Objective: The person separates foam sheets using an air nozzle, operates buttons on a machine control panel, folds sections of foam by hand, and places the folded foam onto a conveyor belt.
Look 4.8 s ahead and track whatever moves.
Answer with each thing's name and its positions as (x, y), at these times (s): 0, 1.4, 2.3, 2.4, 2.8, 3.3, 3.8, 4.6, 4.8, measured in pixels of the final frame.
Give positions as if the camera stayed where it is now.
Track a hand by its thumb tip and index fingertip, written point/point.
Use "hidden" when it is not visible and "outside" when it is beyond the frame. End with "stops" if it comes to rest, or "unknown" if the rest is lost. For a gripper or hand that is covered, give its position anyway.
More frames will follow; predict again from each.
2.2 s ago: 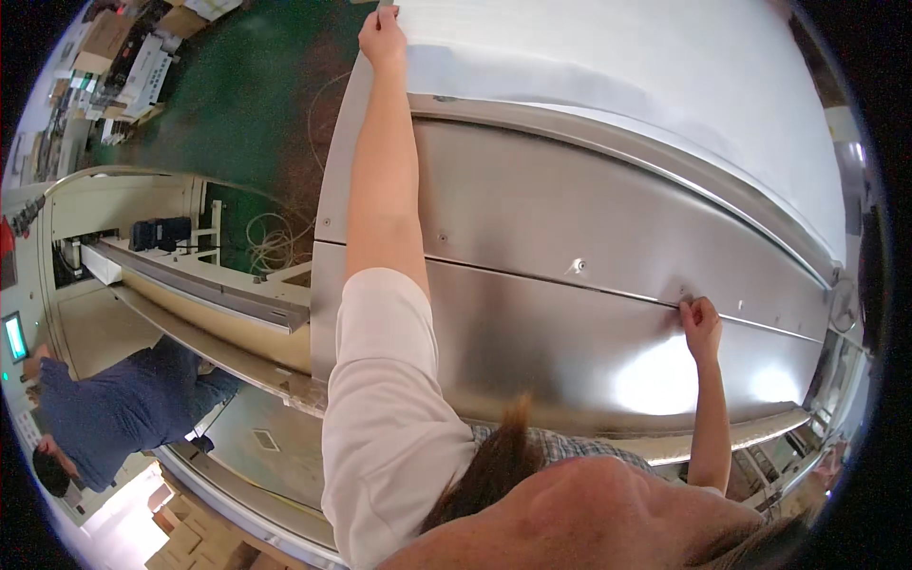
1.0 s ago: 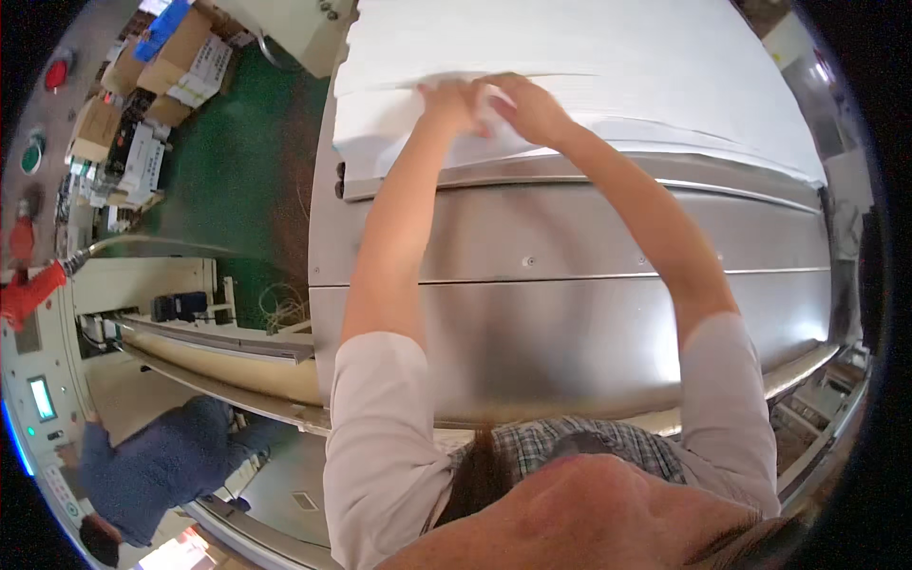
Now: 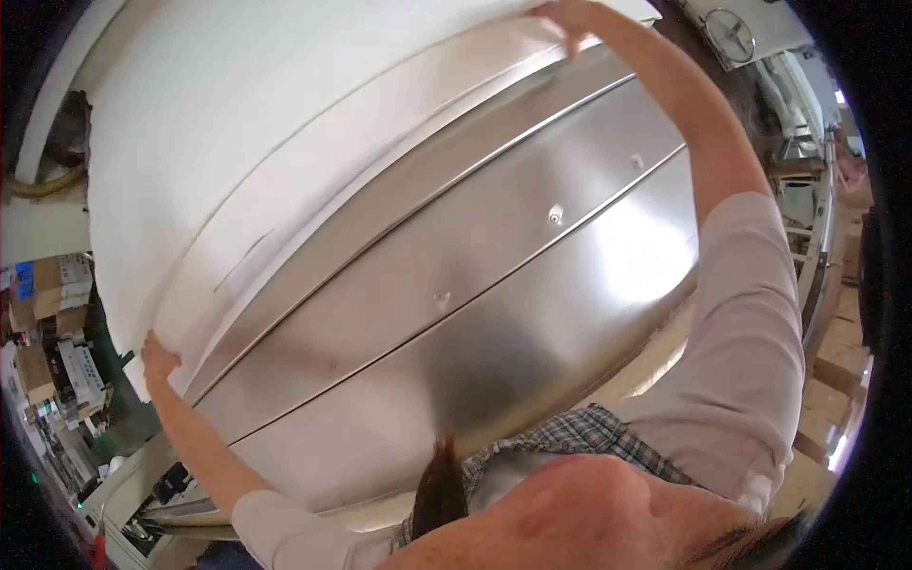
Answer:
long white folded foam stack: (335, 150) (429, 382) (447, 382) (447, 385) (415, 358) (388, 334) (387, 355) (412, 341) (435, 339)
left hand: (173, 361)/(149, 328) (253, 493)/(231, 477) (248, 460)/(247, 441) (252, 454)/(251, 436) (387, 456)/(383, 444) (260, 452)/(242, 446) (237, 430)/(232, 428) (250, 462)/(241, 454) (265, 453)/(254, 447)
right hand: (570, 56)/(524, 23) (732, 190)/(731, 168) (725, 143)/(708, 139) (739, 139)/(721, 134) (572, 268)/(555, 235) (398, 409)/(373, 403) (329, 441)/(305, 436) (571, 285)/(541, 271) (654, 192)/(644, 169)

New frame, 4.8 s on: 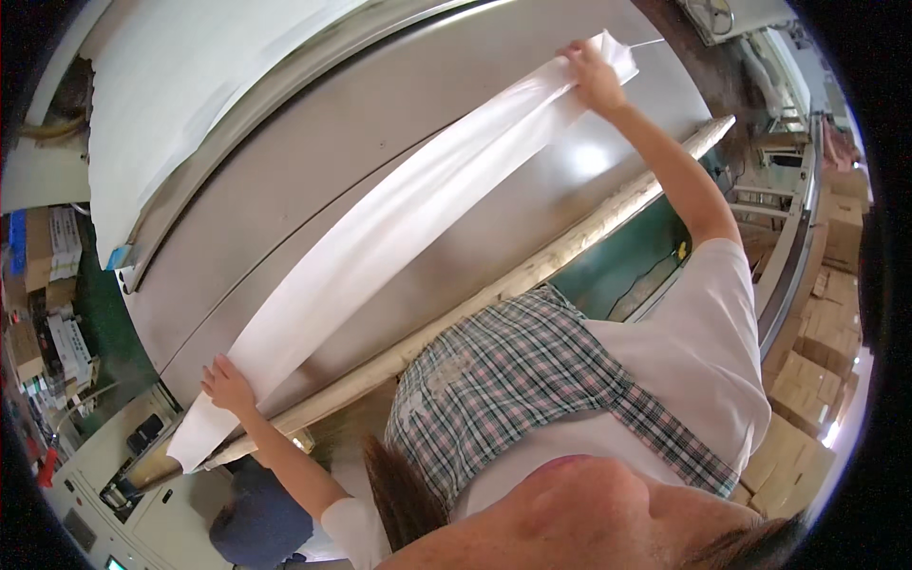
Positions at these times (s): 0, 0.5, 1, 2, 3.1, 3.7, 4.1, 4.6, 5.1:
long white folded foam stack: (388, 228) (398, 226) (340, 284) (218, 433) (113, 470) (113, 470) (113, 470) (113, 470) hidden
long white folded foam stack: hidden hidden hidden hidden (196, 132) (186, 149) (194, 140) (205, 135) (277, 75)
left hand: (222, 360)/(214, 360) (242, 343)/(229, 343) (239, 353)/(223, 354) (336, 370)/(304, 345) (102, 238)/(108, 232) (110, 246)/(115, 243) (166, 184)/(155, 162) (177, 207)/(156, 175) (165, 237)/(143, 210)
right hand: (575, 72)/(560, 51) (602, 41)/(603, 46) (581, 63)/(573, 53) (315, 300)/(304, 291) (339, 186)/(345, 181) (336, 187)/(343, 182) (294, 173)/(302, 166) (165, 156)/(178, 144) (317, 54)/(307, 21)

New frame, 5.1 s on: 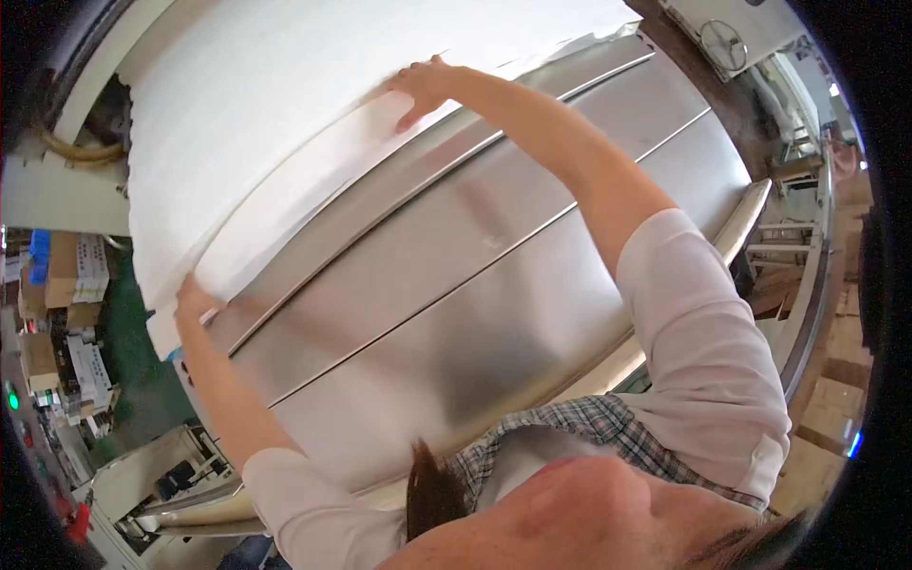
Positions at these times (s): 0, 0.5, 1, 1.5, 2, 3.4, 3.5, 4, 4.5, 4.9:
long white folded foam stack: (356, 142) (400, 117) (409, 96) (486, 231) (525, 366) (443, 348) (423, 355) (373, 394) (387, 380) (423, 367)
left hand: (221, 305)/(192, 271) (200, 339)/(181, 309) (171, 330)/(150, 311) (195, 429)/(166, 415) (311, 500)/(287, 485) (419, 420)/(403, 401) (366, 430)/(342, 416) (224, 473)/(212, 470) (286, 399)/(287, 404) (245, 464)/(243, 465)
right hand: (407, 127)/(390, 85) (581, 36)/(564, 19) (601, 15)/(595, 1) (695, 88)/(683, 62) (720, 193)/(709, 174) (466, 338)/(442, 322) (429, 360)/(405, 347) (387, 415)/(376, 418) (407, 397)/(379, 392) (526, 301)/(497, 286)

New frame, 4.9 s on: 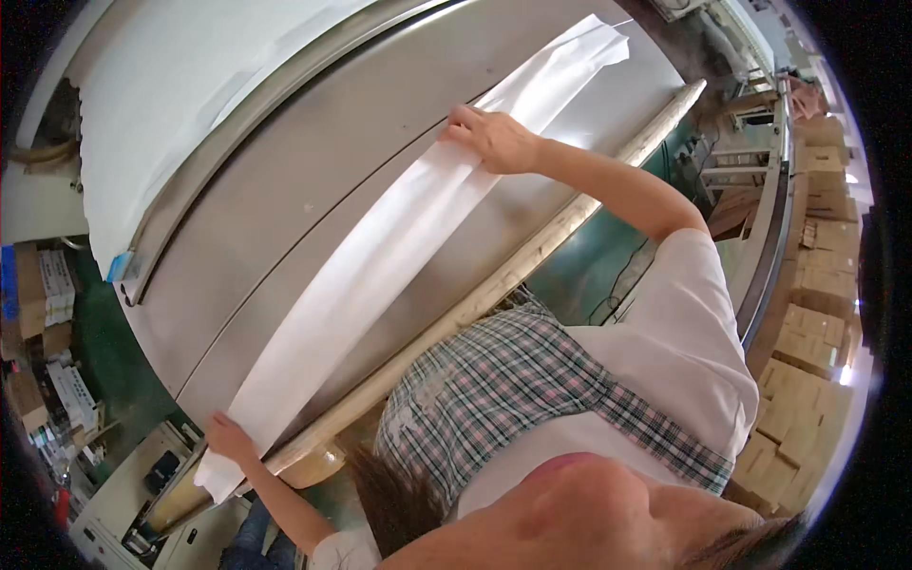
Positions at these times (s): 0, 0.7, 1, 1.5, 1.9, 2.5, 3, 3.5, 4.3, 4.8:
long white folded foam stack: (388, 245) (407, 236) (421, 228) (420, 271) (350, 372) (406, 345) (419, 344) (354, 366) (108, 493) (108, 493)
left hand: (220, 413)/(219, 416) (253, 361)/(240, 365) (261, 354)/(245, 356) (267, 399)/(244, 401) (423, 349)/(403, 327) (409, 300)/(385, 278) (447, 290)/(416, 261) (375, 336)/(362, 312) outside outside
right hand: (479, 156)/(448, 138) (613, 36)/(615, 26) (568, 41)/(563, 30) (563, 81)/(555, 70) (511, 214)/(470, 190) (425, 232)/(432, 227) (482, 195)/(485, 193) (505, 166)/(503, 173) (468, 166)/(474, 175) (463, 181)/(471, 187)

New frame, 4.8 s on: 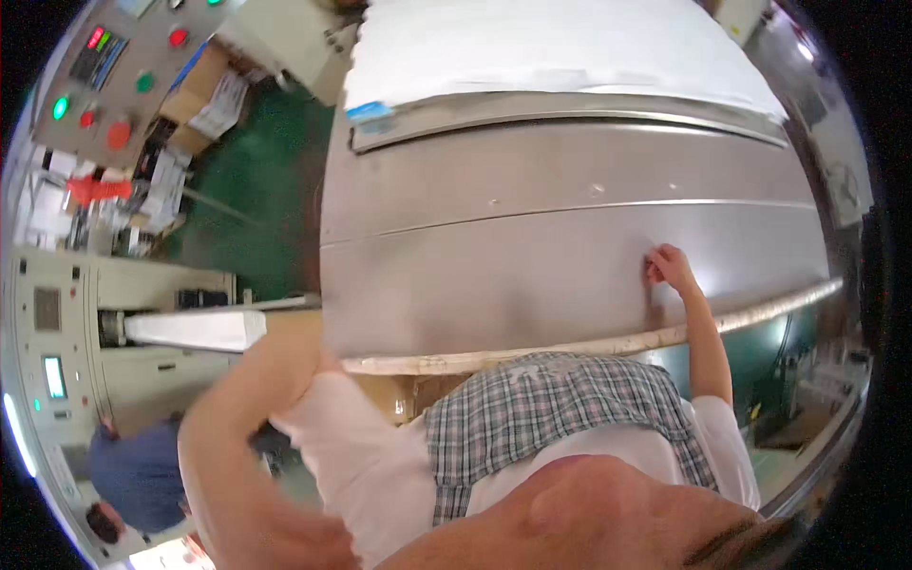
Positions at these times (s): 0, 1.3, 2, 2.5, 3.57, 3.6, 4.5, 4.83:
long white folded foam stack: hidden (517, 85) (516, 84) (517, 86) (597, 91) (597, 90) (629, 79) (660, 140)
left hand: outside (336, 105)/(343, 104) (340, 108)/(343, 106) (432, 87)/(412, 77) (407, 140)/(395, 103) (400, 142)/(389, 106) (329, 129)/(322, 104) (300, 165)/(291, 142)
right hand: (651, 253)/(653, 261) (646, 274)/(658, 270) (646, 271)/(659, 267) (644, 266)/(656, 268) (661, 91)/(659, 72) (672, 95)/(667, 71) (772, 109)/(774, 90) (813, 169)/(810, 142)

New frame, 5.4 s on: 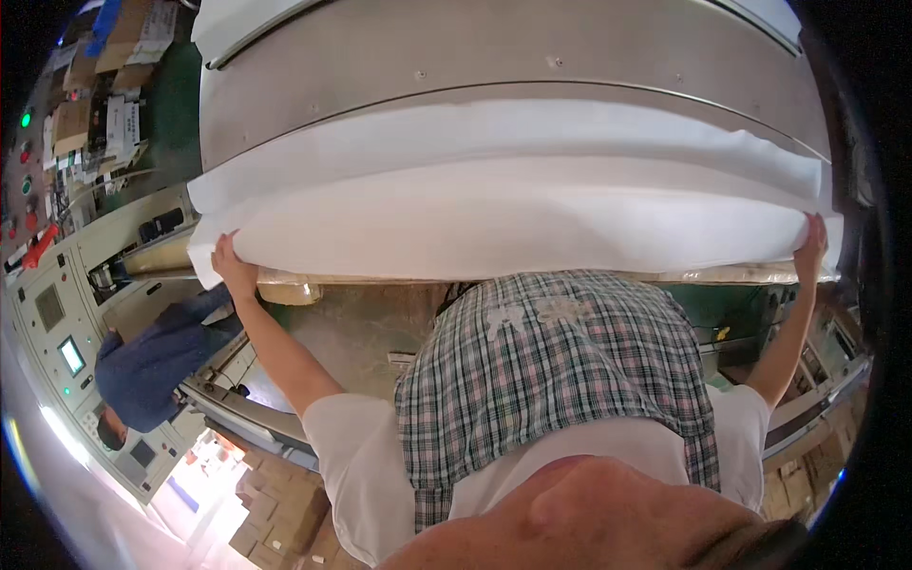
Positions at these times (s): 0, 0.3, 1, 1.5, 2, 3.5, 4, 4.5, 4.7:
long white folded foam stack: (527, 211) (525, 228) (511, 180) (477, 121) (532, 95) (584, 109) (559, 107) (538, 118) (542, 128)
left hand: (248, 247)/(234, 228) (248, 265)/(240, 238) (244, 194)/(248, 178) (395, 186)/(382, 160) (401, 147)/(379, 117) (301, 148)/(291, 143) (319, 137)/(304, 131) (345, 127)/(328, 122) (312, 157)/(294, 143)
right hand: (807, 236)/(811, 212) (804, 253)/(806, 229) (823, 186)/(820, 168) (559, 123)/(550, 83) (498, 125)/(490, 118) (779, 132)/(779, 116) (804, 138)/(801, 126) (787, 115)/(780, 104) (760, 122)/(752, 112)

